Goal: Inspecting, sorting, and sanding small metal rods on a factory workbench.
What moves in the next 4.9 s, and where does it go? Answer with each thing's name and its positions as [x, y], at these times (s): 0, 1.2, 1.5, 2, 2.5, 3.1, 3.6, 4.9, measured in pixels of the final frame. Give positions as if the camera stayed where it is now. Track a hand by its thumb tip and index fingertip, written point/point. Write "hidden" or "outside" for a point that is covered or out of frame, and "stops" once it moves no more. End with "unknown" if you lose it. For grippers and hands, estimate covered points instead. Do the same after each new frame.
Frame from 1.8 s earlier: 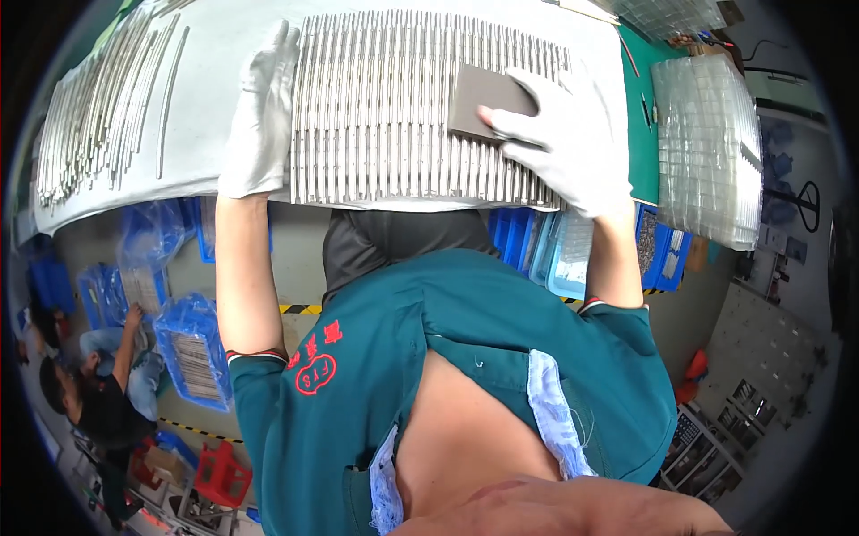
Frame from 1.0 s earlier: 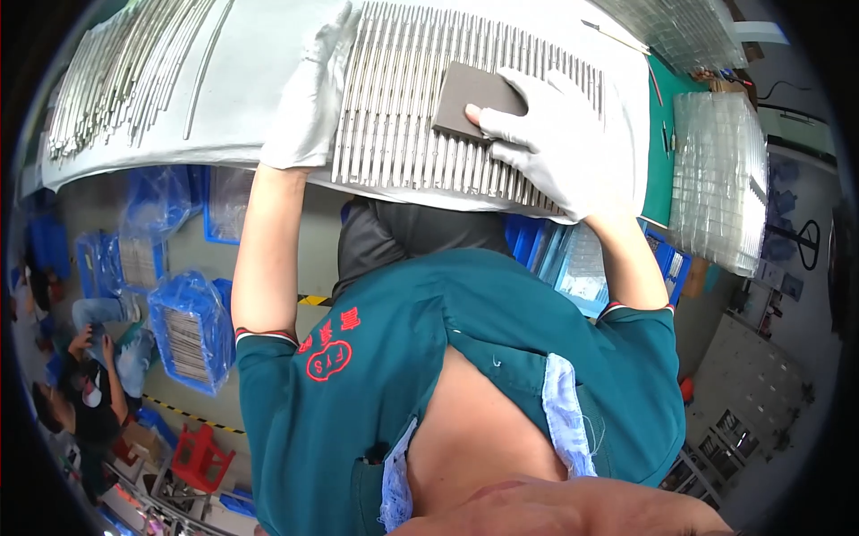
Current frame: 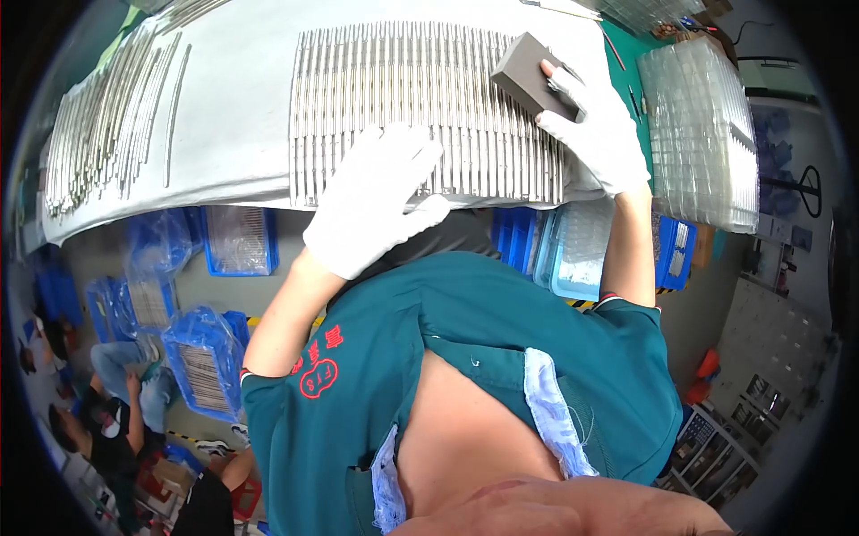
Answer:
dark gray sanding block: [533, 78] [470, 80] [471, 93] [494, 81] [434, 72] [466, 103] [456, 101] hidden
left hand: [430, 206]/[429, 149] [424, 203]/[444, 170] [422, 204]/[441, 173] [420, 201]/[440, 164] [424, 200]/[443, 171] [424, 201]/[445, 172] [424, 196]/[442, 167] [308, 101]/[279, 88]
right hand: [545, 117]/[546, 65] [498, 125]/[477, 86] [499, 130]/[464, 99] [519, 123]/[493, 90] [481, 108]/[448, 76] [494, 136]/[462, 109] [494, 140]/[461, 104] outside

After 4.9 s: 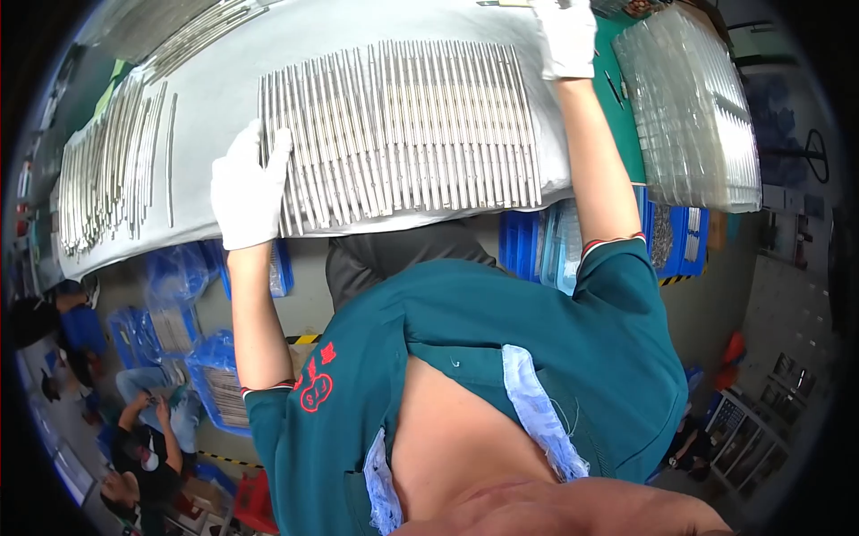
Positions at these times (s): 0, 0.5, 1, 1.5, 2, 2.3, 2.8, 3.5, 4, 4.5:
dark gray sanding block: hidden [523, 4] outside outside outside outside outside [512, 16] [509, 15] [517, 4]
row of metal rods: [400, 131] [420, 128] [406, 127] stops
left hand: [285, 138]/[259, 128] [319, 126]/[291, 113] [343, 239]/[301, 187] [381, 233]/[339, 161] [401, 206]/[375, 152] [296, 276]/[278, 257] [380, 280]/[378, 262] [373, 316]/[369, 299] [412, 280]/[409, 264] [377, 297]/[375, 285]
right hand: outside [494, 1]/outside outside [531, 1]/outside outside [577, 12]/outside [525, 29]/[561, 1] [523, 19]/outside [537, 16]/outside [546, 3]/outside

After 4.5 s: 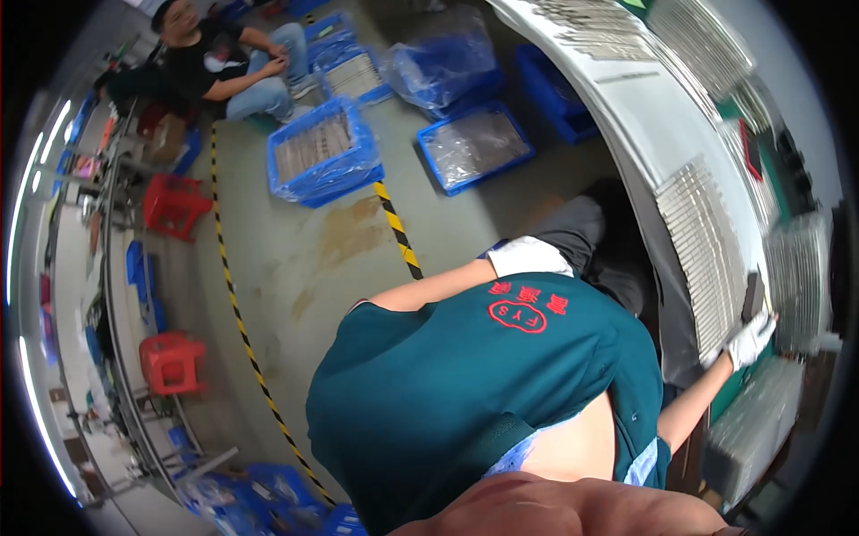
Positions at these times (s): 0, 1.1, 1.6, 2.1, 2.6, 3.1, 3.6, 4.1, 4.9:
dark gray sanding block: [753, 296] [750, 300] [750, 301] [746, 307] [742, 301] [749, 214] [742, 204] [778, 258] [778, 270]
left hand: [558, 279]/[557, 275] [586, 239]/[586, 218] [572, 257]/[575, 246] [556, 229]/[556, 223] [528, 221]/[531, 215] [531, 237]/[536, 237] [515, 224]/[525, 220] [604, 135]/[611, 129] [680, 165]/[681, 154]
right hand: [763, 312]/[772, 314] [763, 318]/[775, 317] [743, 302]/[755, 296] [733, 312]/[759, 315] [729, 307]/[749, 314] [766, 231]/[751, 220] [759, 217]/[741, 202] [766, 257]/[778, 266] [765, 264]/[779, 280]

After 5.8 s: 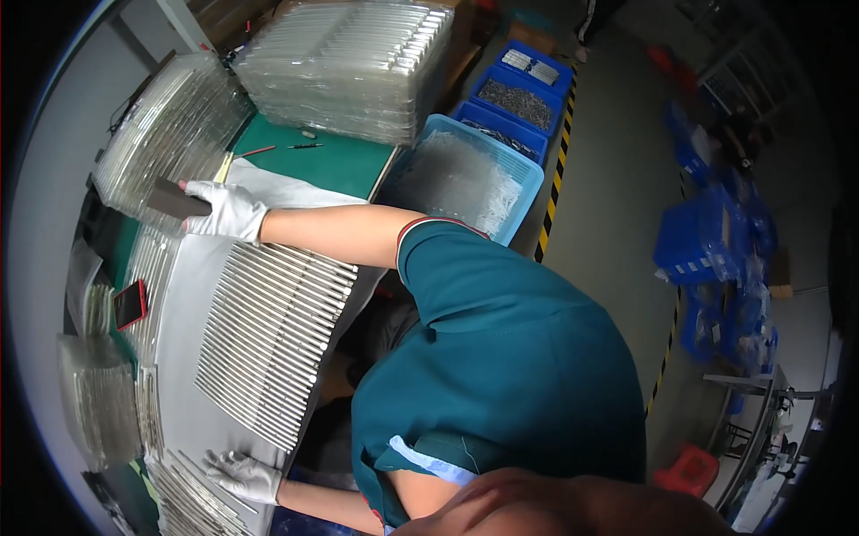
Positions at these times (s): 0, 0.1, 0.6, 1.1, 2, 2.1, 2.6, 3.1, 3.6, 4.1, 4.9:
dark gray sanding block: [176, 201] [177, 201] [184, 195] [191, 175] [218, 183] [221, 180] [211, 179] [203, 184] [200, 172] stops
left hand: [210, 476]/[200, 457] [210, 476]/[200, 457] [214, 468]/[206, 448] [218, 463]/[209, 443] [210, 477]/[210, 447] [211, 477]/[210, 447] [210, 471]/[209, 442] stops
right hand: [185, 234]/[186, 182] [184, 235]/[184, 183] [194, 222]/[188, 179] [196, 200]/[197, 163] [196, 194]/[186, 175] [196, 195]/[186, 176] [196, 188]/[193, 167] [194, 191]/[197, 165] [199, 188]/[199, 163] [198, 197]/[199, 166] [199, 197]/[201, 163]

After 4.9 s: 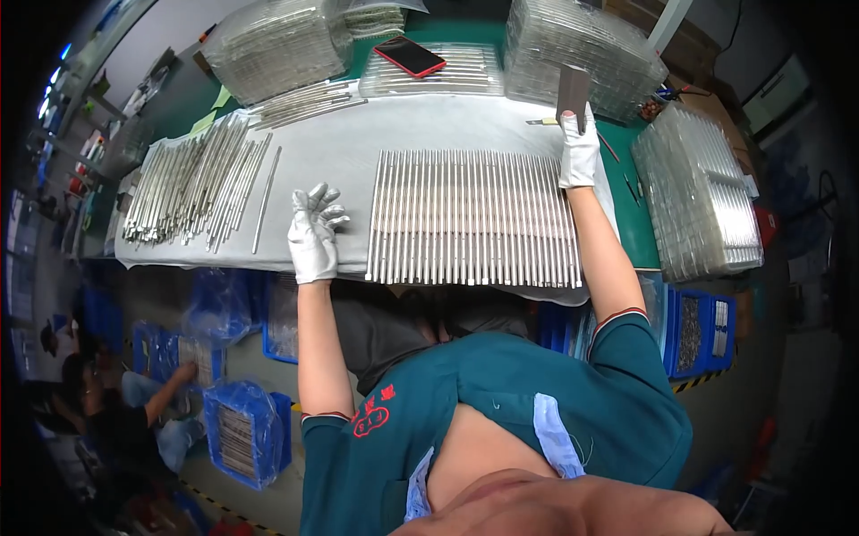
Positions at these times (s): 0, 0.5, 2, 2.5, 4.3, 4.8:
right hand: [560, 108]/[579, 96] [562, 109]/[580, 97] [563, 107]/[580, 97] [572, 104]/[582, 95] [580, 96]/[586, 90] [578, 96]/[587, 92]

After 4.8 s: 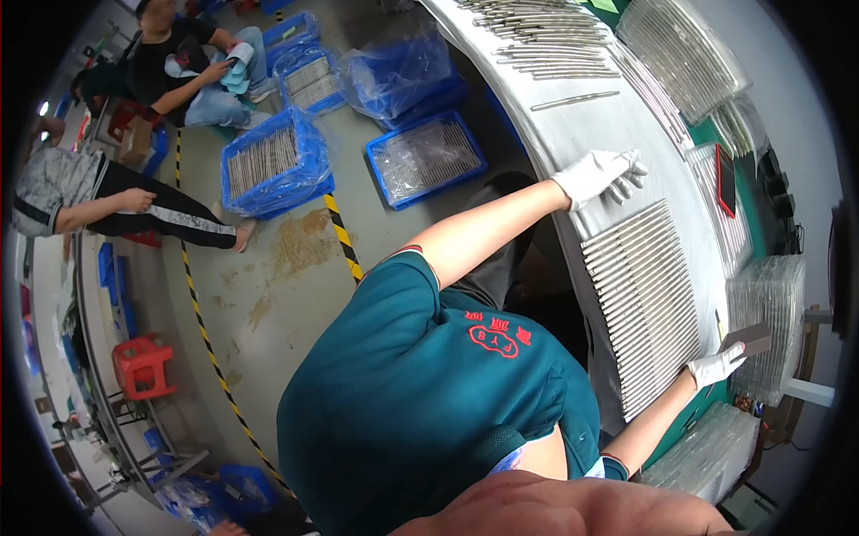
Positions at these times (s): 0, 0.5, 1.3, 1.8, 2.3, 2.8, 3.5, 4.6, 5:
dark gray sanding block: [748, 340] [747, 340] [653, 309] [643, 274] [647, 291] [655, 351] [742, 316] [743, 324] [740, 328]
left hand: [635, 152]/[641, 176] [634, 150]/[639, 175] [632, 166]/[633, 178] [643, 176]/[646, 187] [649, 194]/[653, 200] [640, 176]/[640, 187] [653, 212]/[662, 186] [672, 251]/[689, 229] [687, 267]/[687, 243]
right hand: [743, 343]/[744, 346] [743, 342]/[744, 345] [636, 339]/[658, 308] [630, 300]/[645, 271] [634, 311]/[648, 281] [642, 378]/[658, 350] [723, 316]/[746, 318] [733, 322]/[749, 330] [736, 327]/[749, 334]

